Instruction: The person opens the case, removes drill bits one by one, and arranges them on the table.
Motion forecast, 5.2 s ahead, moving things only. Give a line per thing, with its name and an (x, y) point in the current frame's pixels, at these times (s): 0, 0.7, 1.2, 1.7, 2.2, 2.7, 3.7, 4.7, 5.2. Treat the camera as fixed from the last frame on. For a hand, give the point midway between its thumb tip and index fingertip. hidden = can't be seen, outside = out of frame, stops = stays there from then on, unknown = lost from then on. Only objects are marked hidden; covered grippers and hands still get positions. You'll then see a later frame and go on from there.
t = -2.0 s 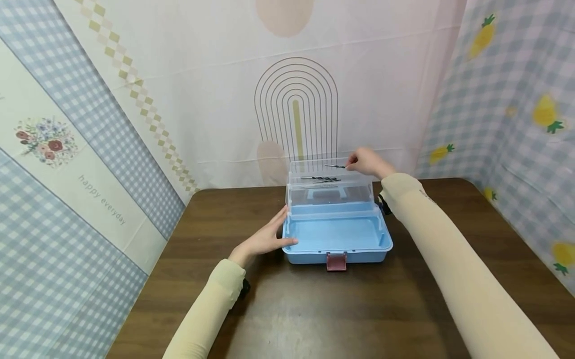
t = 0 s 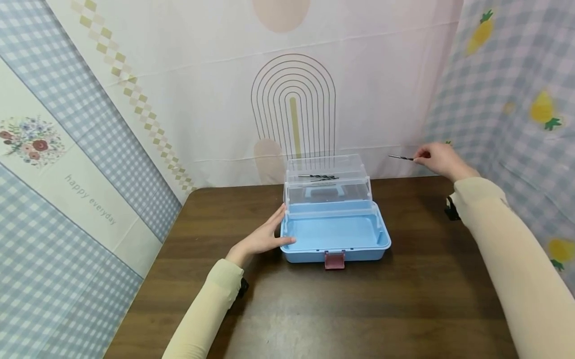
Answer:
short black and silver drill bit: (402, 158) (404, 180) (403, 195) (404, 204) (402, 208) stops
right hand: (416, 159) (419, 181) (416, 196) (417, 204) (416, 208) (416, 207) (416, 202) (408, 174) (393, 165)

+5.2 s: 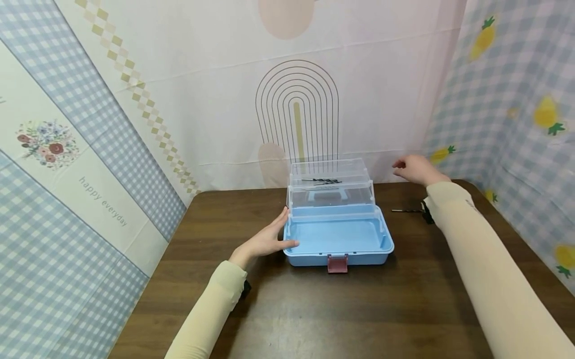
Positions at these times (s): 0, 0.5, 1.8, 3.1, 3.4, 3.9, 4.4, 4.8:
long black and silver drill bit: (320, 179) (320, 179) (320, 179) (319, 175) (321, 172) (328, 171) (344, 171) (360, 166)
right hand: (395, 169) (368, 165) (337, 176) (332, 177) (332, 173) (341, 169) (360, 166) (375, 161)

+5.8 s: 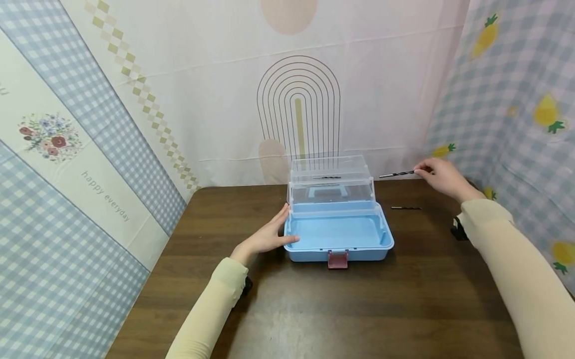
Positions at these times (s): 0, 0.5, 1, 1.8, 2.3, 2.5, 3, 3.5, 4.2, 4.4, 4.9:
long black and silver drill bit: (398, 174) (402, 188) (402, 207) (405, 211) stops
right hand: (415, 171) (418, 184) (417, 202) (419, 207) (421, 209) (422, 209) (423, 209) (424, 208) (425, 207) (425, 205) (424, 194)

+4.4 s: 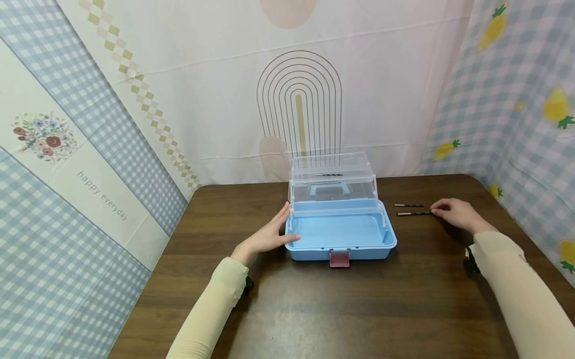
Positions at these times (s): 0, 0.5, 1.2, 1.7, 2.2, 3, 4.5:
right hand: (433, 209) (432, 197) (412, 165) (393, 150) (369, 154) (352, 167) (339, 177)

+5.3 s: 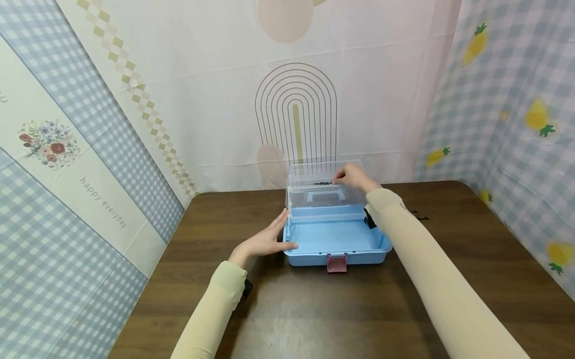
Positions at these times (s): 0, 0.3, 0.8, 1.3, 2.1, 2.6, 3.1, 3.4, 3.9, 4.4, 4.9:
thin black and silver drill bit: (323, 183) (325, 181) (330, 178) (344, 170) (381, 173) (399, 185) (400, 197) (404, 206) (407, 219) (409, 227) (411, 228)
right hand: (336, 183) (336, 183) (343, 179) (356, 172) (394, 175) (410, 185) (412, 197) (416, 206) (419, 220) (421, 226) (421, 226)

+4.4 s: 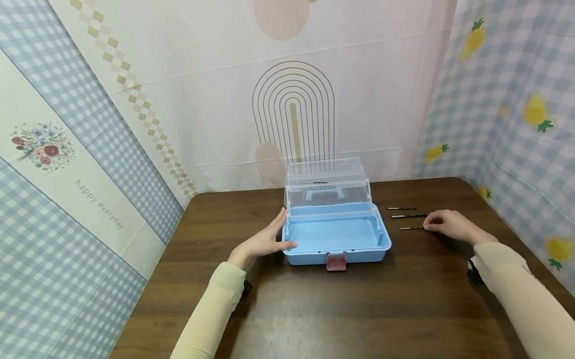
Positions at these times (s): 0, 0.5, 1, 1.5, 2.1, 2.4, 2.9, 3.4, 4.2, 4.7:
right hand: (425, 227) (425, 227) (425, 227) (424, 226) (423, 225) (424, 223) (425, 206) (413, 184) (387, 164) (367, 166)

